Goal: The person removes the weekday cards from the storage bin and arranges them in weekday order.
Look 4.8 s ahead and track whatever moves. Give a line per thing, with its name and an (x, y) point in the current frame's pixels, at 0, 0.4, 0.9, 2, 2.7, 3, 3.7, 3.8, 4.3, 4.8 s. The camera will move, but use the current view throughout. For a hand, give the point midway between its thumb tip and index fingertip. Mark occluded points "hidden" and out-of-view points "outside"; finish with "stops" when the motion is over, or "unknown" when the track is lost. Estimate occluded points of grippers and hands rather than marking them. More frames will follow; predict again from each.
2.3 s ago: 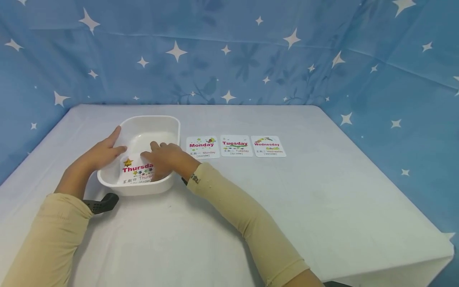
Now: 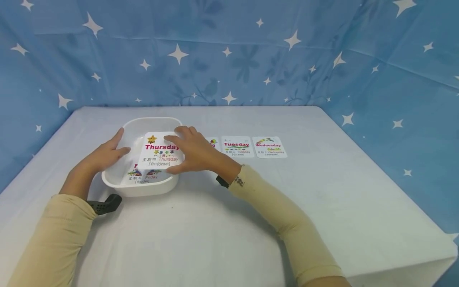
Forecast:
Thursday card: (161, 151) (177, 158) (191, 160) (199, 175) (203, 177) stops
right hand: (169, 155) (186, 165) (198, 167) (205, 179) (209, 182) stops

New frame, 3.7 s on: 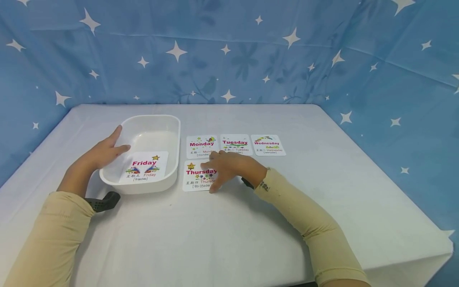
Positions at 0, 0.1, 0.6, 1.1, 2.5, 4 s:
Thursday card: (202, 175) (202, 175) (203, 175) (203, 175) (200, 176) (186, 189)
Friday card: (144, 167) (144, 167) (144, 167) (144, 167) (144, 167) (136, 171)
right hand: (208, 180) (208, 180) (208, 180) (208, 180) (210, 182) (146, 169)

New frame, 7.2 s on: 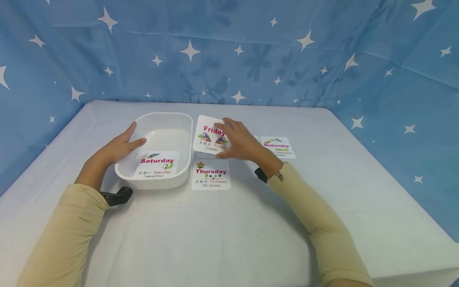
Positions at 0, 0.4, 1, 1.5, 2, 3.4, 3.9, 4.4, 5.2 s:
Friday card: (213, 136) (231, 152) (249, 167) (250, 171) stops
right hand: (219, 141) (237, 156) (256, 171) (256, 175) stops

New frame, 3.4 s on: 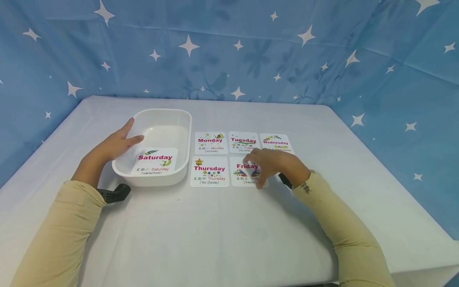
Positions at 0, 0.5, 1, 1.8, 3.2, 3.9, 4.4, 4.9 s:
right hand: (253, 175) (253, 175) (253, 175) (253, 175) (212, 129) (160, 154) (159, 157) (156, 156)

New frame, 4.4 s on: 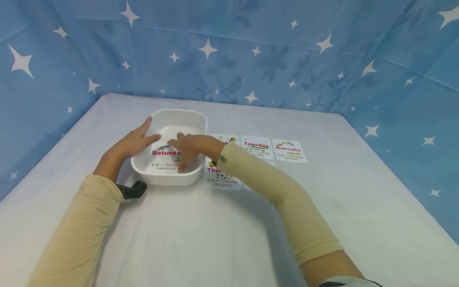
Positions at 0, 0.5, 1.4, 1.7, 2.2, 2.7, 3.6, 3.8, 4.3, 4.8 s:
Saturday card: (167, 158) (167, 157) (193, 130) (213, 129) (260, 142) (286, 163) (298, 171) (298, 171) (297, 172) (295, 174)
right hand: (175, 156) (172, 156) (197, 133) (221, 133) (270, 148) (296, 164) (309, 171) (308, 173) (306, 177) (305, 179)

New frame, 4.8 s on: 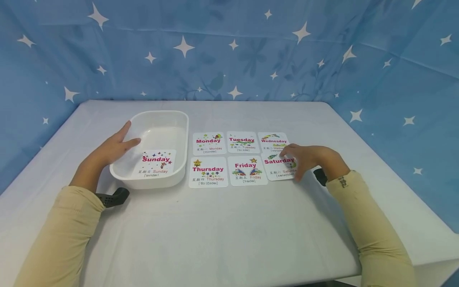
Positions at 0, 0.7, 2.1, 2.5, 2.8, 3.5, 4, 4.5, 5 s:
right hand: (290, 170) (290, 170) (293, 171) (285, 161) (262, 145) (153, 153) (159, 161) (159, 164) (154, 160)

